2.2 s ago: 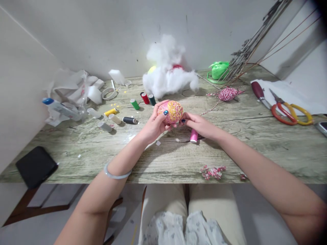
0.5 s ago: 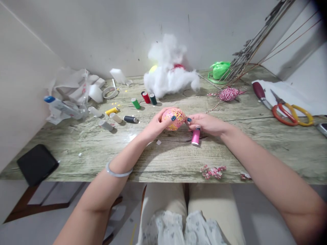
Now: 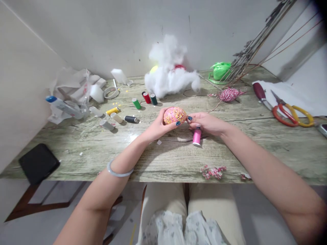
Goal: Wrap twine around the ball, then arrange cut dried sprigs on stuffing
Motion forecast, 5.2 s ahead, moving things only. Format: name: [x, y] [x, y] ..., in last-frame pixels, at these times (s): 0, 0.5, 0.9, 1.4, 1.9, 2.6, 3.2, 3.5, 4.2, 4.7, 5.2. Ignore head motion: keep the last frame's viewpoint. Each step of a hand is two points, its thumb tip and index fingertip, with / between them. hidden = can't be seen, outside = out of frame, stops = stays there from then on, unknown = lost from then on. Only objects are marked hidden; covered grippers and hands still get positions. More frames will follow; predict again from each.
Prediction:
left hand: [178, 123]/[174, 109] [177, 123]/[174, 107] [178, 121]/[178, 106] [175, 118]/[174, 109] [177, 119]/[174, 114] [177, 122]/[176, 108] [177, 125]/[176, 108] [179, 130]/[173, 105] [180, 126]/[177, 107] stops
right hand: [185, 120]/[190, 124] [185, 121]/[192, 126] [186, 113]/[192, 120] [186, 115]/[193, 120] [185, 117]/[192, 121] [187, 116]/[192, 119] [185, 118]/[187, 120] [184, 118]/[184, 122] [184, 117]/[185, 122] [186, 115]/[188, 119] [187, 115]/[188, 118]

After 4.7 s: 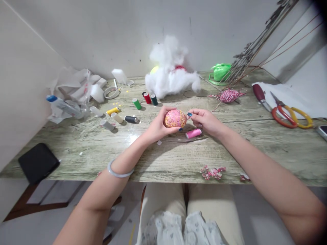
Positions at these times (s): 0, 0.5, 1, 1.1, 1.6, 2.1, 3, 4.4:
left hand: [181, 130]/[177, 111] [179, 128]/[177, 106] [183, 125]/[176, 110] [182, 125]/[175, 112] [179, 120]/[172, 110] [180, 124]/[174, 110] [180, 128]/[180, 108] [180, 129]/[180, 108]
right hand: [187, 116]/[188, 119] [187, 115]/[188, 119] [180, 123]/[180, 126] [180, 123]/[179, 126] [183, 120]/[182, 124] [187, 114]/[189, 118] [186, 118]/[188, 121] [185, 117]/[187, 122]

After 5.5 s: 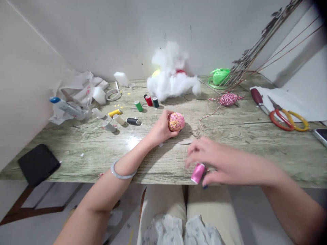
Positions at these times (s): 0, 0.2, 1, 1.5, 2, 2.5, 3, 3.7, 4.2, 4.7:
pink and yellow twine-wrapped ball: [176, 122] [175, 119] [165, 108] [166, 109] [169, 114] [169, 116] [175, 123] [183, 129] [175, 115] [170, 114]
pink thread spool: [198, 174] [205, 172] [217, 144] [227, 119] stops
left hand: [177, 132]/[174, 114] [179, 127]/[173, 112] [160, 104]/[165, 103] [162, 104]/[167, 104] [169, 111]/[170, 108] [171, 112]/[168, 110] [173, 115]/[177, 121] [184, 135]/[185, 122] [173, 117]/[177, 111] [174, 115]/[170, 105]
right hand: [202, 179]/[192, 171] [205, 174]/[202, 174] [225, 111]/[221, 106] [180, 116]/[181, 124] [182, 113]/[185, 122] [177, 121]/[179, 128] [183, 114]/[184, 122] [187, 108]/[188, 118] [184, 118]/[178, 117] [180, 122]/[179, 125]

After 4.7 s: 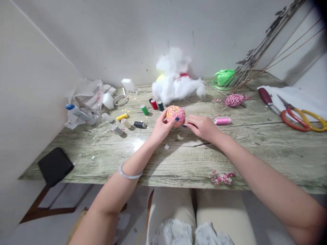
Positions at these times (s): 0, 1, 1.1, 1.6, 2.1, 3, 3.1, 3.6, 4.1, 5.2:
pink and yellow twine-wrapped ball: [176, 116] [189, 127] [187, 123] [176, 115] [181, 123] [186, 123] [183, 120] [174, 116] [185, 127] [174, 113]
left hand: [179, 118]/[175, 108] [184, 125]/[187, 121] [182, 119]/[186, 117] [173, 112]/[174, 114] [183, 125]/[179, 115] [188, 128]/[184, 114] [184, 124]/[181, 112] [178, 118]/[173, 109] [188, 136]/[188, 117] [172, 113]/[174, 107]
right hand: [185, 125]/[184, 127] [191, 119]/[189, 121] [192, 120]/[186, 119] [187, 123]/[185, 124] [188, 118]/[188, 122] [189, 122]/[186, 120] [189, 121]/[184, 119] [190, 122]/[184, 125] [194, 116]/[190, 120] [179, 129]/[178, 123]

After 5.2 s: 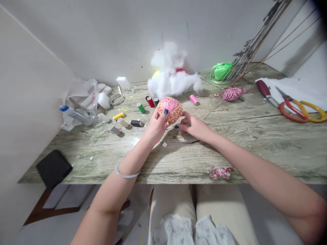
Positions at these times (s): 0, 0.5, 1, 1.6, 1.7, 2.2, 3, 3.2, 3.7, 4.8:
pink and yellow twine-wrapped ball: [170, 110] [163, 107] [171, 114] [192, 135] [190, 128] [168, 109] [182, 121] [189, 130] [177, 111] [182, 125]
left hand: [167, 110]/[170, 104] [155, 103]/[167, 102] [177, 119]/[171, 106] [188, 142]/[192, 123] [185, 135]/[188, 117] [168, 109]/[168, 106] [183, 130]/[180, 115] [187, 140]/[190, 121] [176, 115]/[175, 105] [182, 128]/[183, 118]
right hand: [177, 126]/[175, 120] [182, 122]/[182, 126] [185, 112]/[186, 120] [188, 108]/[189, 114] [186, 110]/[187, 113] [186, 115]/[180, 117] [188, 108]/[189, 116] [188, 107]/[188, 115] [186, 118]/[182, 119] [188, 110]/[190, 118]

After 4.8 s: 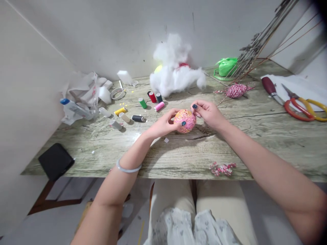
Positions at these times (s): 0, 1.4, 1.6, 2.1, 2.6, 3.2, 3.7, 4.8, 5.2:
pink and yellow twine-wrapped ball: [185, 121] [171, 104] [170, 104] [184, 111] [187, 110] [205, 97] [201, 96] [190, 106] [192, 104]
left hand: [185, 124]/[185, 114] [173, 111]/[169, 99] [174, 111]/[167, 98] [181, 120]/[179, 103] [181, 117]/[179, 105] [184, 120]/[185, 123] [175, 116]/[178, 122] [183, 118]/[186, 118] [184, 119]/[189, 120]
right hand: [192, 105]/[193, 113] [184, 122]/[180, 126] [183, 121]/[179, 120] [179, 118]/[181, 99] [188, 122]/[188, 102] [211, 104]/[207, 86] [205, 97]/[198, 92] [195, 101]/[186, 100] [194, 100]/[192, 98]

